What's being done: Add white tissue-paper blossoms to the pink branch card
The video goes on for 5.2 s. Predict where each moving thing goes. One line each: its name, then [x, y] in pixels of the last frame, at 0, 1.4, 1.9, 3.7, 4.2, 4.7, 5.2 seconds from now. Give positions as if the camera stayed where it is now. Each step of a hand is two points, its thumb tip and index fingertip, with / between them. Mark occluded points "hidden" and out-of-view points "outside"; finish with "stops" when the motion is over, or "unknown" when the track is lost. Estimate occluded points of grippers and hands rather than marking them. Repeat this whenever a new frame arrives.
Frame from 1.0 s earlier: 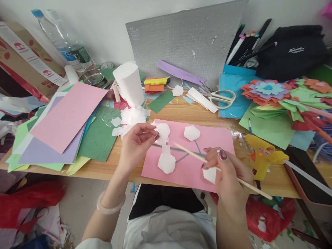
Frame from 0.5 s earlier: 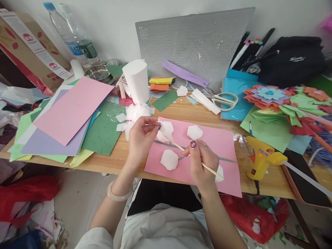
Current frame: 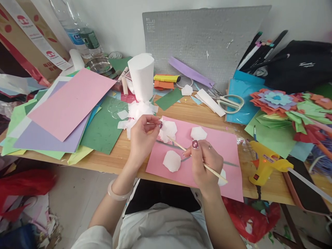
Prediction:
long wooden stick: [199, 161] [197, 159] [193, 158] hidden hidden [211, 209] [161, 166]
pink card with branch and white blossoms: [194, 158] [194, 158] [194, 158] [194, 158] [200, 149] stops
small white tissue-paper piece: [161, 123] [160, 123] [158, 124] [161, 157] [156, 157] [150, 158] [140, 170]
left hand: [160, 127]/[158, 122] [158, 127]/[157, 124] [155, 128]/[152, 124] [158, 157]/[160, 157] [167, 163]/[168, 162] [144, 159]/[135, 162] [133, 171]/[123, 172]
right hand: [194, 145]/[187, 158] [194, 145]/[186, 157] [186, 141]/[181, 154] unknown

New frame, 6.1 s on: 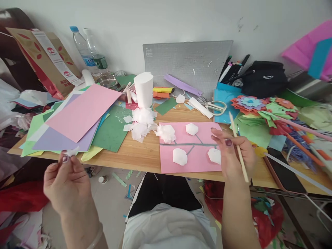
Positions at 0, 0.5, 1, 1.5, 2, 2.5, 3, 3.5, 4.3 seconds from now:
long wooden stick: [239, 147] [266, 187] outside [278, 204] [248, 180] [228, 189] [234, 167] [200, 139] [201, 146]
pink card with branch and white blossoms: [191, 147] [191, 147] [191, 147] [195, 147] [194, 149] [193, 149] [182, 138] stops
small white tissue-paper piece: [73, 151] [161, 159] [166, 157] [168, 159] [166, 166] [166, 168] hidden hidden hidden
left hand: [79, 157]/[64, 165] [158, 157]/[147, 156] [164, 158]/[152, 156] [168, 158]/[165, 152] [165, 164]/[167, 155] [165, 168]/[165, 157] [182, 172]/[184, 161] [176, 178]/[183, 168] [177, 177]/[183, 164]
right hand: [224, 141]/[224, 146] [246, 179]/[259, 198] outside/[279, 237] [254, 197]/[241, 183] [230, 168]/[225, 170] [211, 168]/[207, 165] [227, 149]/[212, 147] [184, 126]/[185, 146] [197, 133]/[191, 148]

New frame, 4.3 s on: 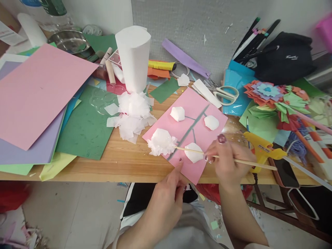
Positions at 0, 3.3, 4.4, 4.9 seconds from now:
long wooden stick: [226, 158] [218, 175] hidden hidden
pink card with branch and white blossoms: [186, 133] [194, 131] [190, 131] [190, 132]
left hand: [181, 187]/[188, 169] [158, 152]/[152, 141] [170, 165]/[170, 165] [170, 164]/[169, 167]
right hand: [219, 139]/[206, 156] [197, 153]/[198, 169] unknown

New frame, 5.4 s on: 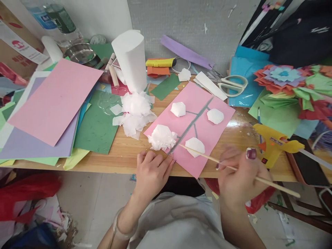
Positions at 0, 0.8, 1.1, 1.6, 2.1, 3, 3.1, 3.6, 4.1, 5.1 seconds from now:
long wooden stick: [238, 170] [246, 156] [241, 145] [280, 172] [244, 170] [306, 200] [293, 178] [275, 175] [266, 169] [256, 164]
pink card with branch and white blossoms: [190, 127] [190, 125] [187, 123] [192, 114] stops
small white tissue-paper piece: hidden hidden hidden hidden hidden [197, 143] [197, 143] [201, 147] [202, 154] [202, 154]
left hand: [171, 160]/[170, 161] [199, 173]/[190, 162] [205, 175]/[193, 159] [194, 161]/[194, 156] [140, 122]/[139, 121] [195, 141]/[192, 142] [195, 140]/[192, 141] [197, 150]/[197, 142] [201, 152]/[191, 132] [201, 150]/[195, 131]
right hand: [240, 151]/[220, 166] [255, 141]/[239, 155] [247, 131]/[235, 144] [273, 150]/[255, 161] [248, 155]/[234, 157] outside/[276, 188] [314, 165]/[268, 172] [285, 156]/[259, 176] [285, 152]/[263, 172] [267, 144]/[251, 166]

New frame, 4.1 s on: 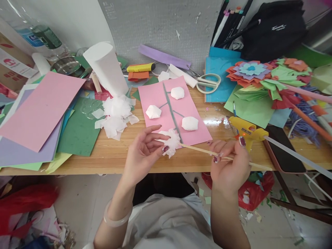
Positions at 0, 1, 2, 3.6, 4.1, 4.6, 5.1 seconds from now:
long wooden stick: [226, 157] [219, 153] [227, 154] [219, 169] [223, 165] [227, 160] [217, 157]
small white tissue-paper piece: [169, 148] [170, 148] [164, 147] [174, 143] hidden hidden hidden
left hand: [168, 146]/[160, 128] [168, 144]/[164, 127] [159, 152]/[153, 142] [167, 147]/[173, 138] [166, 154]/[152, 139] [166, 155]/[150, 136] [165, 155]/[151, 135]
right hand: [240, 140]/[223, 160] [227, 134]/[215, 155] [224, 139]/[205, 156] [206, 154]/[199, 163] unknown

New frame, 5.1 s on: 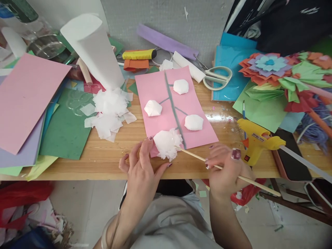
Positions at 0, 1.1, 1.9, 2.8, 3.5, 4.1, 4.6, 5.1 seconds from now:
long wooden stick: [228, 172] hidden [210, 183] [224, 188] [214, 185] [216, 190] [234, 185] [234, 176]
small white tissue-paper piece: hidden [127, 119] [151, 158] [149, 159] [155, 163] [154, 159] [157, 151] [175, 150]
left hand: [164, 159]/[150, 139] [125, 128]/[126, 113] [149, 158]/[144, 139] [147, 164]/[148, 145] [156, 165]/[160, 164] [153, 161]/[158, 156] [152, 157]/[158, 154] [166, 147]/[175, 150]

